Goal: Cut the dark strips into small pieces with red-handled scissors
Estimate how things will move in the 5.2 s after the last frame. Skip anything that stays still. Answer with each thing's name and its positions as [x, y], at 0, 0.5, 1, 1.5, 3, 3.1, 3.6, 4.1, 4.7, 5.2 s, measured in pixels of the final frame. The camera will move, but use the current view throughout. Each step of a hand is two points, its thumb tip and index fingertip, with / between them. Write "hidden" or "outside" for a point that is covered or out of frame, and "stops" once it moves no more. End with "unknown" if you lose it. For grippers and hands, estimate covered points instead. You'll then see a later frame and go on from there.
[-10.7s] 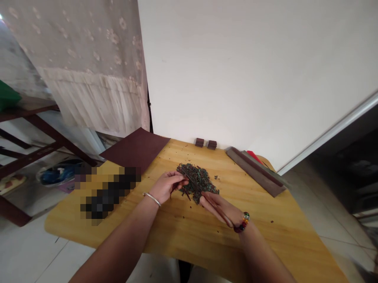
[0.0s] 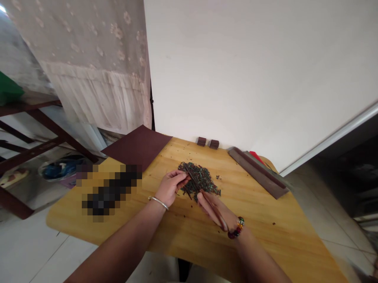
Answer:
red-handled scissors: [203, 194] [200, 195] [199, 195] [205, 186] [212, 207] [211, 207] [213, 206] [213, 211] [209, 204] [210, 201]
thin dark strip: [185, 178] [185, 178] [185, 178] [181, 174] [187, 185] [187, 185] [188, 186] [187, 190] [191, 183] [191, 182]
left hand: [188, 174]/[185, 174] [188, 173]/[184, 173] [187, 173]/[184, 174] [183, 169]/[180, 170] [191, 182]/[187, 181] [191, 182]/[186, 181] [191, 184]/[187, 183] [191, 189]/[187, 188] [194, 177]/[191, 179] [193, 176]/[190, 178]
right hand: [197, 195]/[198, 206] [197, 196]/[197, 206] [200, 195]/[197, 202] [200, 191]/[205, 192] [206, 209]/[211, 218] [206, 210]/[212, 220] [209, 210]/[212, 218] [206, 213]/[217, 221] [204, 206]/[201, 210] [208, 207]/[201, 210]

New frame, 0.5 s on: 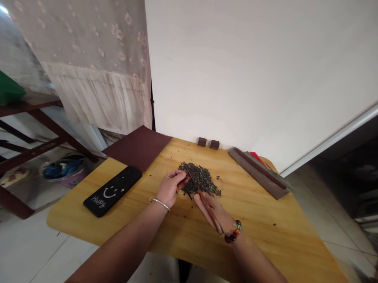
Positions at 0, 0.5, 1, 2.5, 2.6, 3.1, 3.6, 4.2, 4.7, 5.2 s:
red-handled scissors: [201, 196] [199, 196] [205, 186] [213, 208] [212, 208] [213, 206] [213, 211] [209, 205] stops
thin dark strip: [185, 178] [185, 178] [182, 174] [188, 186] [187, 186] [188, 186] [188, 190] [192, 183] stops
left hand: [188, 173]/[184, 174] [188, 173]/[185, 174] [183, 170]/[181, 170] [191, 182]/[187, 181] [191, 183]/[187, 181] [192, 184]/[188, 183] [191, 189]/[187, 188] [195, 178]/[191, 180] stops
right hand: [198, 197]/[197, 207] [200, 196]/[197, 203] [200, 191]/[206, 192] [207, 210]/[211, 219] [206, 211]/[212, 220] [209, 211]/[212, 219] [207, 214]/[218, 222] [205, 207]/[201, 211] [208, 207]/[202, 211] unknown

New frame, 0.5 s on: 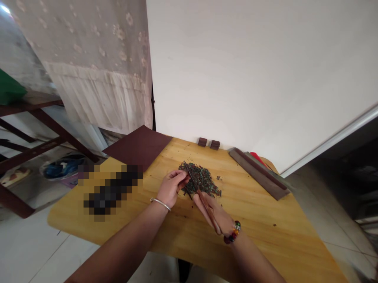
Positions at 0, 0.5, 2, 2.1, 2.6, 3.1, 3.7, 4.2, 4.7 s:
red-handled scissors: [200, 196] [205, 187] [213, 208] [212, 208] [213, 207] [213, 211] [210, 205] stops
thin dark strip: [185, 178] [182, 174] [188, 186] [187, 186] [188, 186] [188, 190] [192, 183] stops
left hand: [188, 173]/[185, 174] [184, 170]/[181, 170] [192, 182]/[187, 182] [192, 183]/[187, 181] [192, 184]/[188, 183] [191, 189]/[188, 188] [195, 178]/[191, 180] stops
right hand: [201, 196]/[197, 203] [201, 191]/[206, 192] [207, 210]/[211, 219] [207, 211]/[212, 220] [210, 211]/[213, 219] [207, 214]/[218, 222] [205, 207]/[201, 211] [209, 207]/[202, 211] unknown

